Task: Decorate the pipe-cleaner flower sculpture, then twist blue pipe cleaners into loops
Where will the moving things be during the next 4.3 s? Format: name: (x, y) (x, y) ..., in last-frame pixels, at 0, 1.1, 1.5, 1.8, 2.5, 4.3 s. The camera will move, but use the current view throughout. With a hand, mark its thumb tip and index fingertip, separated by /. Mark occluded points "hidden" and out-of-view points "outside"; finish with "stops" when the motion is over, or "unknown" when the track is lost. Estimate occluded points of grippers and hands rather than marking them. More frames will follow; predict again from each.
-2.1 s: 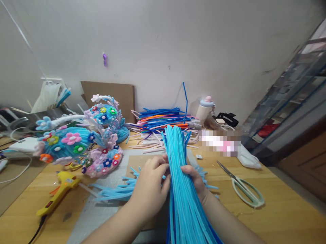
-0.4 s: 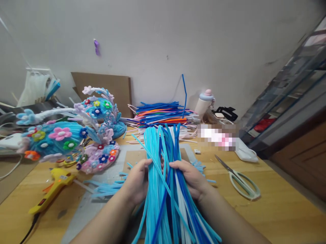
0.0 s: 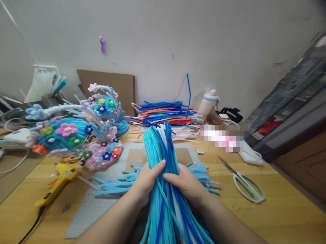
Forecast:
turquoise pipe cleaner bundle: (157, 178) (157, 180) (157, 180) (159, 180) (161, 181) (165, 162)
dark blue and white pipe cleaner bundle: (174, 180) (177, 180) (178, 180) (179, 178) (177, 178) (246, 168)
left hand: (166, 160)/(168, 157) (160, 166)/(168, 161) (163, 167)/(166, 169) (166, 170)/(170, 161) (168, 173)/(171, 170) (162, 167)/(165, 162)
right hand: (163, 175)/(158, 165) (168, 171)/(163, 164) (167, 168)/(165, 171) (166, 167)/(164, 164) (167, 167)/(165, 159) (233, 161)/(232, 160)

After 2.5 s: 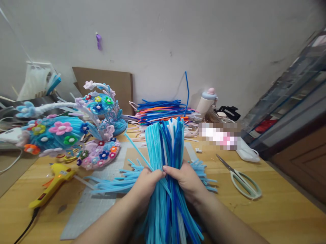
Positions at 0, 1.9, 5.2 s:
turquoise pipe cleaner bundle: (158, 180) (163, 161) (87, 166)
dark blue and white pipe cleaner bundle: (175, 176) (243, 164) (118, 146)
left hand: (166, 172)/(168, 169) (160, 165)/(163, 161) (100, 169)/(103, 158)
right hand: (164, 166)/(162, 158) (230, 158)/(230, 158) (87, 130)/(92, 139)

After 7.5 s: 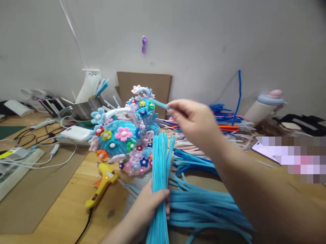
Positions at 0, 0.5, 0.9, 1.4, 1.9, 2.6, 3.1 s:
turquoise pipe cleaner bundle: (160, 186) (247, 188) outside outside outside outside outside
single pale blue pipe cleaner: (166, 106) outside outside outside outside (274, 178) (305, 211)
left hand: (171, 187)/(168, 185) (267, 238)/(259, 206) outside/(301, 227) (218, 217)/(216, 220) outside (296, 162)/(274, 166) (304, 157)/(280, 169)

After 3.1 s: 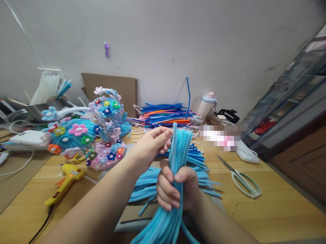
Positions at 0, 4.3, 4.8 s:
turquoise pipe cleaner bundle: (175, 186) (145, 143) (146, 143)
right hand: (177, 177)/(173, 180) (129, 133)/(131, 132) (130, 132)/(132, 132)

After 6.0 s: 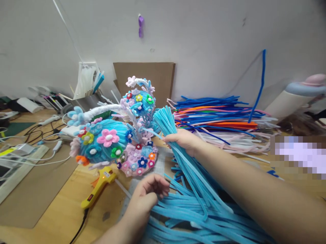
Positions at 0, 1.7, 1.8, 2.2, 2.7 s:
turquoise pipe cleaner bundle: (186, 159) hidden (191, 147) (187, 149) (205, 140)
single pale blue pipe cleaner: hidden hidden (194, 165) (191, 168) (215, 159)
left hand: (156, 203)/(167, 187) (152, 139)/(153, 138) (147, 138)/(148, 137) (144, 135)/(145, 136) (156, 140)/(153, 142)

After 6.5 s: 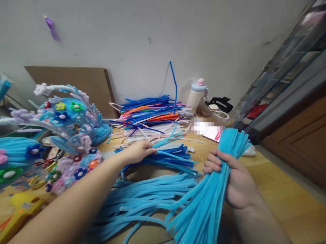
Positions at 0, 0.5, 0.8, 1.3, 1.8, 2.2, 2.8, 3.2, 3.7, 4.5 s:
turquoise pipe cleaner bundle: (216, 183) (201, 182) (195, 182) (256, 187) (242, 186) (231, 183) (222, 183) (214, 184) stops
dark blue and white pipe cleaner bundle: (163, 158) (163, 158) (163, 158) (163, 158) (159, 153) (151, 151) (150, 152) (151, 152) (153, 150) (150, 150)
few turquoise pipe cleaners: (160, 143) (146, 112) (193, 158) hidden hidden hidden hidden hidden hidden hidden
left hand: (156, 149)/(153, 155) (148, 119)/(147, 126) (183, 175)/(191, 152) (145, 160)/(150, 156) (153, 153)/(153, 150) (149, 145)/(149, 143) (147, 142)/(148, 143) (146, 141)/(150, 130) (143, 159)/(143, 152) (140, 136)/(136, 143)
right hand: (214, 152)/(219, 157) (203, 153)/(204, 152) (201, 161)/(195, 152) (270, 160)/(268, 156) (253, 160)/(251, 156) (237, 157)/(238, 156) (225, 156)/(227, 155) (212, 156)/(217, 156) (217, 155)/(222, 155) (214, 155)/(220, 156)

